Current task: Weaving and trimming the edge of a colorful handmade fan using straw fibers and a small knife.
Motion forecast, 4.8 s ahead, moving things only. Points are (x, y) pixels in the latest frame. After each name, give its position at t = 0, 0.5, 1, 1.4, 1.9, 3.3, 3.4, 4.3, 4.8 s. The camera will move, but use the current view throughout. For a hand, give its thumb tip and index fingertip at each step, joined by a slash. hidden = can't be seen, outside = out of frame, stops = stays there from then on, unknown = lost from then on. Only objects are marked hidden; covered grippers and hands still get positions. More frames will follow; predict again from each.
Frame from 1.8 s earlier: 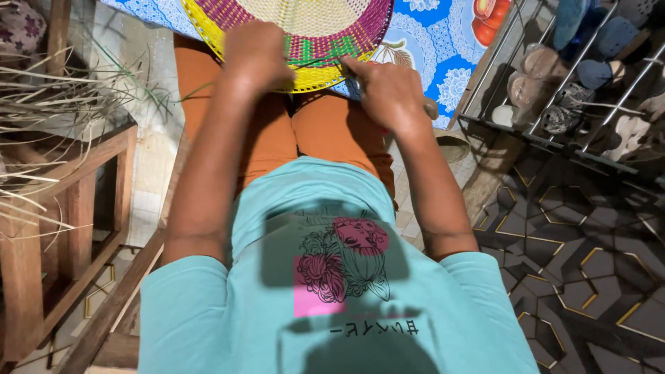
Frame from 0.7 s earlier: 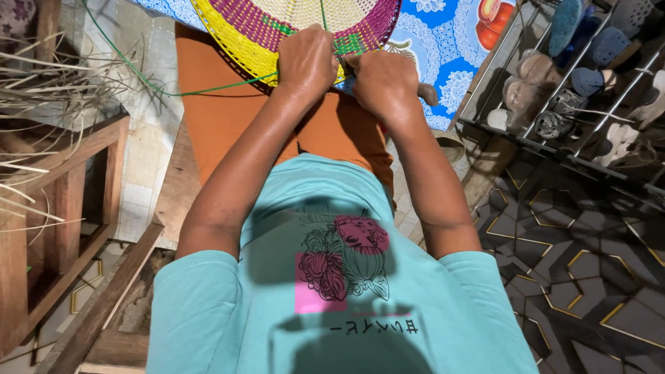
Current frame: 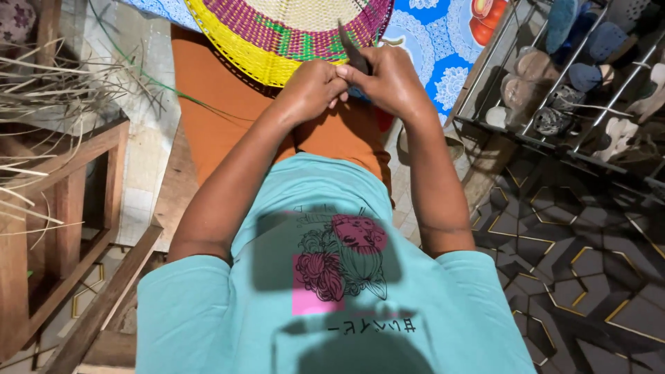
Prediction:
round colorful woven fan: (291, 24) (291, 24) (293, 25) (290, 23) (291, 23) (310, 15) (317, 16) (296, 10) (294, 8)
small knife: (359, 62) (428, 25) (414, 20) (408, 19) (403, 19) (366, 39) (368, 36) (395, 37) (363, 36)
thin green straw strand: (213, 108) (356, 57) (366, 47) (365, 44) (363, 45) (201, 77) (202, 77) (204, 85) (206, 86)
left hand: (344, 82)/(340, 103) (334, 139)/(310, 130) (324, 58)/(345, 48) (326, 62)/(343, 50) (324, 59)/(336, 53) (313, 58)/(310, 62) (300, 47)/(294, 52) (317, 70)/(304, 59) (322, 71)/(303, 46)
right hand: (337, 71)/(362, 72) (400, 32)/(416, 39) (395, 27)/(413, 34) (385, 30)/(410, 37) (380, 31)/(403, 31) (336, 50)/(372, 32) (354, 51)/(370, 32) (374, 44)/(397, 54) (346, 52)/(362, 37)

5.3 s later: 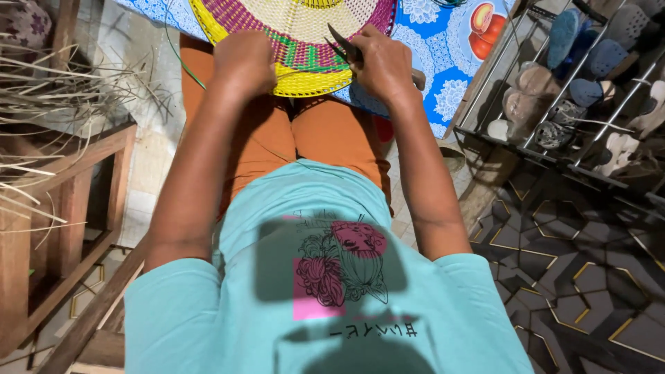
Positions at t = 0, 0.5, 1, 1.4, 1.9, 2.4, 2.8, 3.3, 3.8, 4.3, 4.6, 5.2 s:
round colorful woven fan: (296, 27) (296, 24) (296, 25) (294, 30) (291, 5) outside outside outside outside (289, 3) (288, 7) (290, 12)
small knife: (354, 54) (351, 50) (373, 45) stops
thin green straw strand: (197, 80) (207, 91) (218, 97) (269, 74) (298, 16) (284, 42) (244, 66) (289, 27) (326, 16) (328, 23) (282, 78) (309, 28)
left hand: (263, 70)/(263, 71) (286, 66)/(279, 74) (295, 68)/(294, 72) (173, 76)/(179, 55) (301, 65)/(284, 57) (303, 66)/(310, 67) (175, 59)/(178, 59) (326, 74)/(306, 66) (297, 77)/(305, 69) (304, 63)/(309, 67) (244, 76)/(246, 83) (333, 70)/(314, 72)
right hand: (353, 57)/(349, 47) (341, 57)/(349, 44) (365, 68)/(374, 42) (365, 66)/(371, 40) (364, 70)/(372, 46) (364, 69)/(370, 45) (363, 71)/(373, 53) (361, 67)/(372, 53) (361, 68)/(371, 55) (362, 67)/(374, 50) (361, 67)/(375, 50) (360, 56)/(377, 56)

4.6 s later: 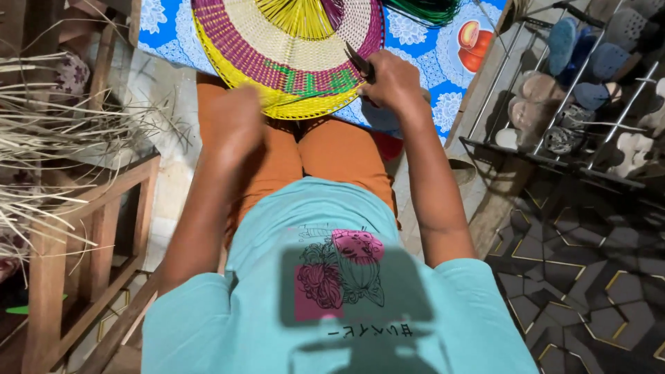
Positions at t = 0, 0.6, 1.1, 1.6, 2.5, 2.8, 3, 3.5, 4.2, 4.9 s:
round colorful woven fan: (289, 42) (291, 46) (293, 52) stops
small knife: (367, 70) (367, 70) (367, 71) (368, 72) (401, 71) (382, 103) (373, 106) (370, 102) (368, 101) (394, 70)
thin green straw strand: (286, 103) (309, 58) (295, 95) (267, 90) (268, 93) (273, 95) (212, 129) (246, 142) (223, 149) (358, 87)
left hand: (251, 104)/(253, 109) (332, 93)/(315, 96) (272, 100)/(263, 106) (238, 95)/(232, 95) (234, 93)/(235, 94) (260, 107)/(243, 107) (288, 113)/(276, 107) (320, 97)/(319, 92) (332, 86)/(318, 92) (314, 93)/(319, 91)
right hand: (358, 89)/(370, 72) (357, 79)/(372, 77) (360, 78)/(372, 76) (361, 78)/(372, 76) (395, 69)/(398, 82) (379, 98)/(361, 84) (373, 108)/(358, 111) (367, 106)/(362, 114) (358, 100)/(360, 107) (375, 75)/(394, 87)

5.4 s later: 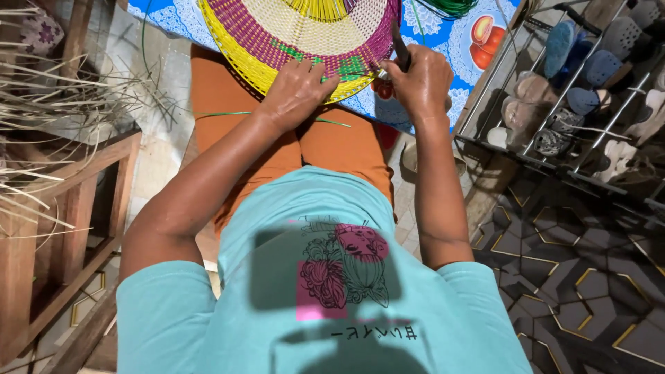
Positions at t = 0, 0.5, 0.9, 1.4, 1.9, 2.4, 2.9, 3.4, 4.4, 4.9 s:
small knife: (402, 57) (397, 59) (395, 60) (368, 56) stops
thin green straw strand: (366, 72) (363, 74) (360, 75) (338, 77) (308, 80) (290, 83) (303, 34) (285, 48) (327, 35) (319, 80)
left hand: (321, 78)/(328, 79) (319, 79)/(327, 79) (314, 76)/(319, 82) (329, 79)/(313, 73) (287, 95)/(286, 91) (225, 100)/(229, 84) (301, 75)/(289, 67) (303, 71)/(312, 82) (307, 82)/(316, 77) (309, 93)/(281, 96)
right hand: (384, 62)/(404, 74) (379, 66)/(395, 78) (373, 67)/(395, 76) (359, 66)/(367, 66) (365, 65)/(371, 69) (366, 65)/(372, 66) (347, 68)/(370, 69) (360, 69)/(375, 74) stops

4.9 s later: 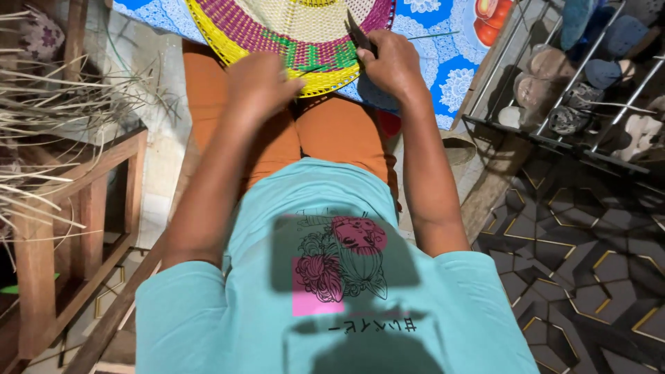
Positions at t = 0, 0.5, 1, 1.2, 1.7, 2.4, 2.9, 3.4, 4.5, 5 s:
small knife: (364, 43) (365, 45) (367, 45) (367, 46) (375, 42) (386, 66) (370, 88) (371, 84) (375, 88) (453, 45)
thin green straw strand: (312, 69) (265, 78) (247, 94) (228, 113) (211, 111) (212, 111) (213, 109) (238, 95) (233, 106) (379, 66)
left hand: (302, 82)/(274, 88) (232, 79)/(233, 87) (321, 62)/(310, 70) (299, 68)/(295, 72) (276, 71)/(275, 73) (277, 74)/(274, 69) (281, 73)/(279, 73) (319, 71)/(314, 67) (325, 58)/(316, 55) (327, 97)/(321, 115)
right hand: (359, 51)/(369, 58) (357, 52)/(372, 58) (361, 53)/(373, 59) (359, 51)/(373, 57) (368, 43)/(372, 50) (388, 68)/(381, 57) (369, 84)/(349, 80) (368, 87)/(356, 91) (361, 82)/(347, 86) (416, 52)/(435, 47)

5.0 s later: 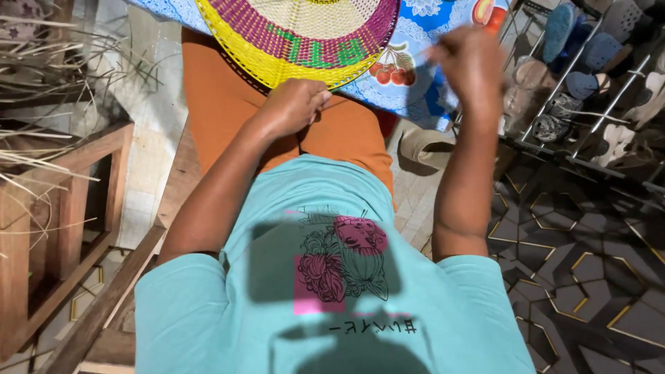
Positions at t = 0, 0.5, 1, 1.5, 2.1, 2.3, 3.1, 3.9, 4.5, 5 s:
small knife: (452, 47) (371, 60) (396, 32) (401, 31) (396, 29) (393, 31) (371, 33) stops
thin green straw strand: (379, 64) (349, 73) (366, 47) (368, 47) (457, 35) (455, 38) (446, 37) (447, 44) (284, 56) (318, 13)
left hand: (328, 93)/(321, 111) (347, 75)/(327, 92) (314, 53)/(327, 50) (311, 57)/(325, 52) (313, 55)/(321, 53) (314, 53)/(320, 53) (311, 51)/(315, 59) (317, 59)/(312, 72) (175, 45)/(174, 29) (315, 56)/(306, 53)
right hand: (416, 53)/(434, 48) (356, 66)/(373, 79) (381, 37)/(400, 53) (377, 37)/(401, 47) (372, 39)/(388, 47) (367, 42)/(395, 51) (365, 40)/(377, 40) (366, 39)/(376, 41) (356, 40)/(377, 42) (364, 42)/(376, 45)

